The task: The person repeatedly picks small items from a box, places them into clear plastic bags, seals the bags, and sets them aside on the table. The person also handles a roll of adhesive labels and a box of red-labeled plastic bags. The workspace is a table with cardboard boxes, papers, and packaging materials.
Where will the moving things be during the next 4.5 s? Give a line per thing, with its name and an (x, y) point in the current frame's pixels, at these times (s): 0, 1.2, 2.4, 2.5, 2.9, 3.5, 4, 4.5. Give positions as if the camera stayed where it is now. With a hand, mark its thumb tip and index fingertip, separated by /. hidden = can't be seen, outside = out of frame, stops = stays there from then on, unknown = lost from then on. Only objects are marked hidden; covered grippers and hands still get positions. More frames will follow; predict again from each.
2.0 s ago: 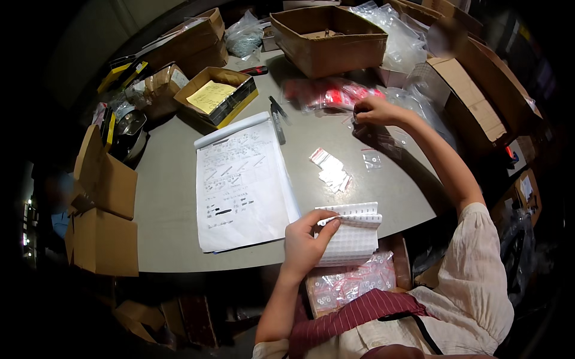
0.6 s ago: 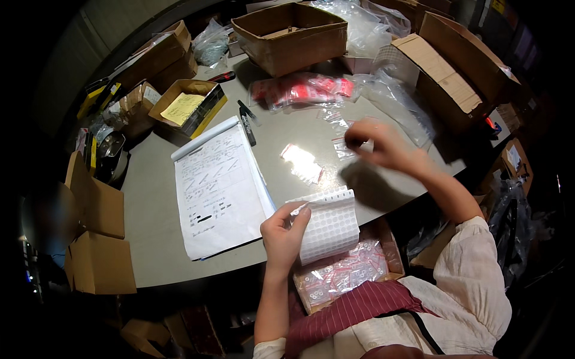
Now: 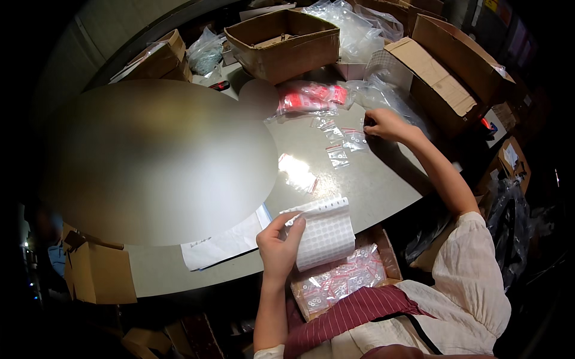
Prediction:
right hand: (366, 131)/(369, 125) (360, 159)/(362, 152) (358, 139)/(360, 136) (356, 139)/(360, 135) (353, 139)/(352, 130) (342, 181)/(344, 170) (348, 218)/(345, 209) (339, 155)/(341, 149)

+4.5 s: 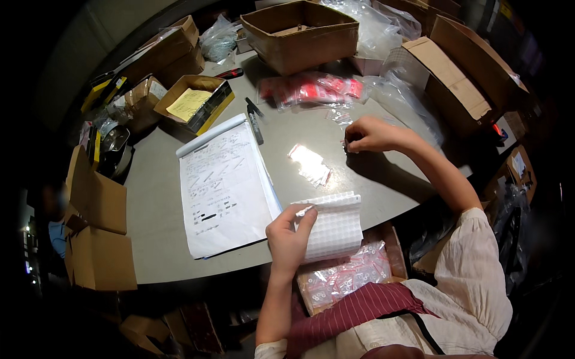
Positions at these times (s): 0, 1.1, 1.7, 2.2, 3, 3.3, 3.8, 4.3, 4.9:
white sheet of small adhesive labels: (331, 226) (335, 224) (331, 224) (333, 223) (330, 222) (307, 228) (287, 229) (277, 242) (327, 232)
small clear zip bag of washers: (351, 146) (357, 151) (355, 155) (355, 155) (357, 150) (338, 158) hidden hidden hidden
small clear zip bag of washers: (364, 132) (364, 132) (364, 132) (366, 133) (370, 134) (361, 144) hidden hidden hidden
small clear zip bag of washers: (339, 115) (339, 115) (339, 115) (342, 112) (370, 127) (365, 131) hidden hidden hidden
left hand: (314, 212)/(310, 207) (315, 212)/(314, 207) (310, 210)/(309, 207) (313, 210)/(312, 206) (304, 211)/(303, 206) (266, 216)/(269, 210) (241, 222)/(248, 203) (239, 221)/(247, 202) (299, 211)/(298, 203)
right hand: (352, 149)/(353, 143) (358, 151)/(359, 139) (372, 203)/(358, 193) (342, 110)/(344, 106) (369, 152)/(363, 117) (385, 148)/(375, 132) (354, 199)/(341, 164) (350, 239)/(339, 196) (378, 212)/(376, 206)

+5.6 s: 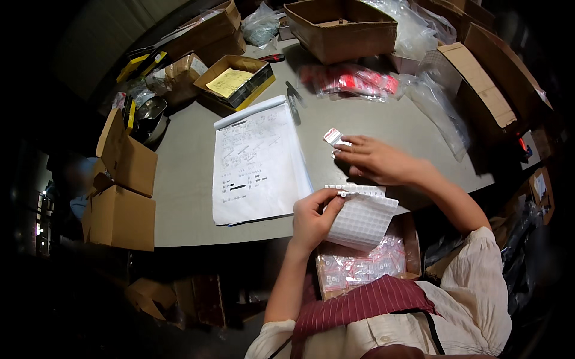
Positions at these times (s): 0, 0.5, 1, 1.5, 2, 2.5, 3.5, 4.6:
right hand: (353, 172)/(339, 154) (391, 176)/(392, 139) (360, 199)/(350, 188) (379, 169)/(372, 161) (397, 145)/(401, 137) (378, 146)/(376, 133) (358, 160)/(357, 151) (382, 181)/(389, 163)

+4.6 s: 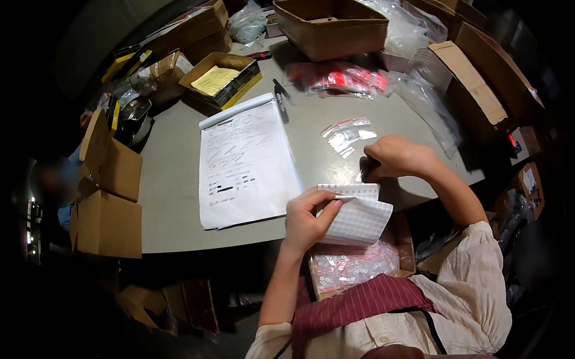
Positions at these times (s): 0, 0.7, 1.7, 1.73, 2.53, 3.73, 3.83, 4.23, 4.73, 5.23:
white sheet of small adhesive labels: (355, 215) (358, 225) (361, 225) (361, 224) (359, 221) (361, 221) (361, 221) (338, 230) (339, 228) (332, 240)
small clear zip bag of washers: hidden hidden (382, 159) (382, 158) (382, 143) (384, 146) (384, 147) (386, 149) (385, 152) (383, 171)
small clear zip bag of washers: (364, 174) hidden (387, 201) stops
left hand: (337, 202)/(335, 198) (335, 207)/(336, 204) (338, 213)/(342, 209) (337, 213)/(342, 208) (335, 209)/(340, 204) (338, 206)/(342, 200) (337, 207)/(341, 201) (299, 210)/(306, 199) (297, 209)/(304, 200) (300, 211)/(307, 208)
right hand: (373, 180)/(380, 161) (348, 198)/(343, 191) (386, 172)/(393, 163) (386, 169)/(392, 161) (378, 174)/(382, 165) (384, 145)/(388, 143) (384, 145)/(388, 143) (390, 152)/(394, 134) (393, 156)/(393, 140) (387, 164)/(388, 155)

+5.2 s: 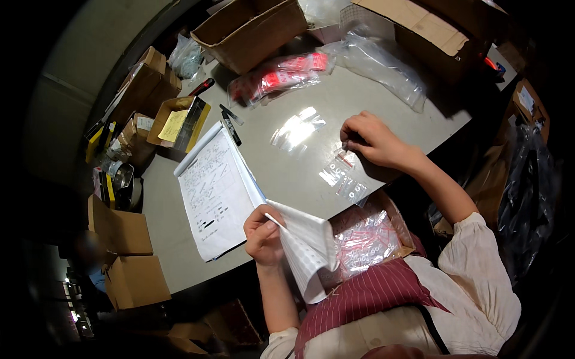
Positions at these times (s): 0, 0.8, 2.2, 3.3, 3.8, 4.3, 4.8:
white sheet of small adhesive labels: (305, 245) (244, 194) (238, 200) stops
small clear zip bag of washers: (346, 154) (328, 195) (312, 215) stops
left hand: (269, 226)/(277, 220) (216, 179)/(194, 165) (309, 215)/(306, 209) (304, 212)/(301, 208) (306, 214)/(304, 203) (302, 208)/(301, 198) (309, 213)/(301, 202)
right hand: (349, 145)/(347, 136) (332, 197)/(323, 181) (321, 210)/(314, 187) (316, 211)/(313, 201) (319, 210)/(318, 203) (320, 211)/(311, 199) (324, 210)/(311, 191)

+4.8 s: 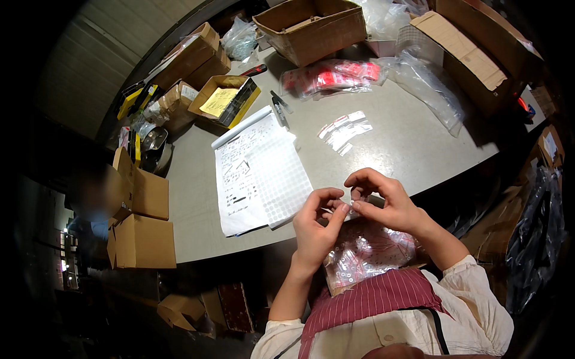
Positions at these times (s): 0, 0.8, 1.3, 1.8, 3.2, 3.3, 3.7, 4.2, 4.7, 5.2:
white sheet of small adhesive labels: (280, 180) (284, 178) (286, 184) (295, 189) (336, 212) (334, 213) (338, 221) (340, 221) (343, 212) (340, 208)
left hand: (345, 206)/(339, 195) (267, 157)/(246, 148) (271, 166)/(252, 142) (282, 191)/(259, 145) (326, 208)/(306, 161) (322, 209)/(308, 166) (331, 215)/(328, 194) (332, 205)/(328, 201) (335, 198)/(331, 197) (334, 189)/(329, 186)
right hand: (360, 205)/(351, 185) (334, 205)/(313, 177) (323, 218)/(310, 197) (350, 171)/(340, 127) (350, 205)/(340, 185) (349, 208)/(339, 187) (351, 209)/(344, 193) (360, 206)/(353, 190) (362, 191)/(358, 172) (362, 185)/(353, 171)

